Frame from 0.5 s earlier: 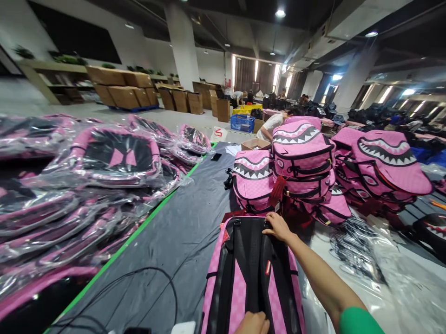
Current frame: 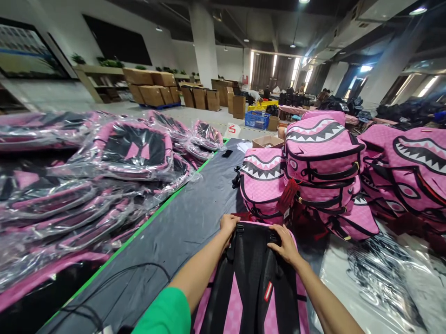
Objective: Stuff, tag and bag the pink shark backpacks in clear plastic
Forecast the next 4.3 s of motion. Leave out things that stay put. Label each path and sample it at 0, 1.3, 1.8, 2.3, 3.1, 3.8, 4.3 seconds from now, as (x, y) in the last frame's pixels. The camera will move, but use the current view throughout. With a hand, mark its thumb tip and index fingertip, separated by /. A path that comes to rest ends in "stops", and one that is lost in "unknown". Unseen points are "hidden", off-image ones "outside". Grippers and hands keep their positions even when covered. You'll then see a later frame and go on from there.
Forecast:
pink shark backpack: (249, 281) (259, 260) (264, 267) (269, 275) (259, 301) (255, 331) outside
left hand: (242, 216)/(239, 219) (263, 285)/(265, 267) unknown
right hand: (268, 243)/(268, 229) (268, 250)/(272, 246) unknown

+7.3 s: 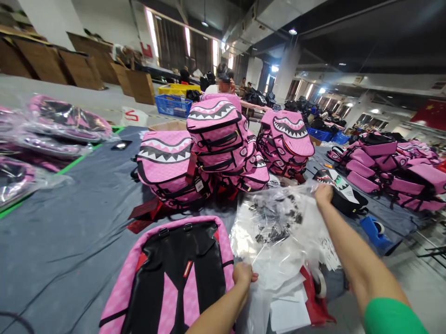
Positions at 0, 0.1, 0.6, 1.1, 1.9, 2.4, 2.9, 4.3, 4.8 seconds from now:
clear plastic bag: (279, 237) (287, 228) (266, 266) (232, 284) (221, 310) (244, 271) hidden hidden hidden
left hand: (253, 257)/(254, 265) (258, 255)/(258, 261) (251, 269)/(247, 260) outside outside outside unknown

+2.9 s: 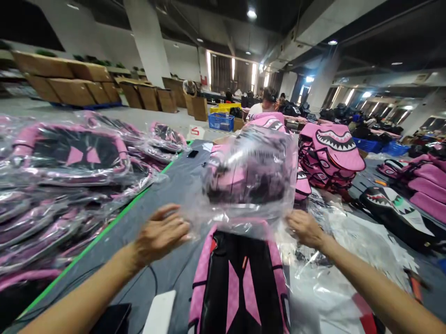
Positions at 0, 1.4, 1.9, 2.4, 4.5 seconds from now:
clear plastic bag: hidden hidden hidden (243, 250) (238, 274)

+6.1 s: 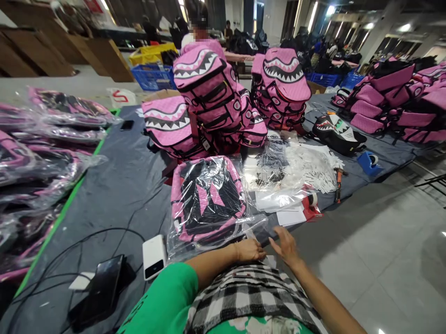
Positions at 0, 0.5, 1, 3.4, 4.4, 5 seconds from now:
clear plastic bag: (210, 209) (212, 208) (217, 212) (220, 221) stops
dark hang tag with white label: (266, 232) (252, 215) hidden hidden hidden hidden
left hand: (264, 257)/(264, 257) (252, 213)/(253, 209) unknown
right hand: (268, 242)/(266, 237) (258, 202)/(253, 199) (268, 223)/(263, 222) (278, 241)/(279, 234) (273, 221)/(272, 224) (273, 219)/(272, 224)

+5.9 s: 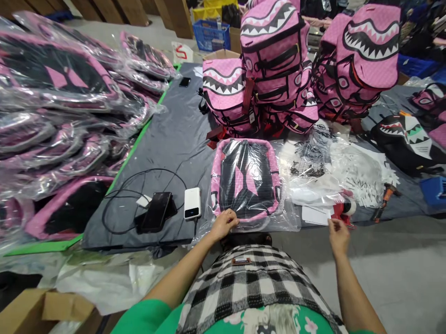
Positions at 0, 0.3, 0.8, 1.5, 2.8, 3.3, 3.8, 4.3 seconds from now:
left hand: (238, 220)/(235, 226) (238, 220)/(235, 226) (238, 219)/(234, 225) (239, 218)/(236, 224) (223, 220)/(222, 224) stops

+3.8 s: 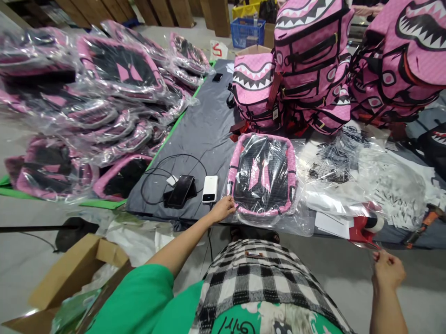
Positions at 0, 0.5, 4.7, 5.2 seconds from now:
pink shark backpack: (310, 32) (310, 32) (261, 38) (252, 140)
left hand: (235, 208)/(231, 213) (236, 208)/(233, 212) (210, 124)/(169, 90) unknown
right hand: (378, 245)/(380, 253) (265, 210)/(270, 214) outside (239, 91)/(260, 99)

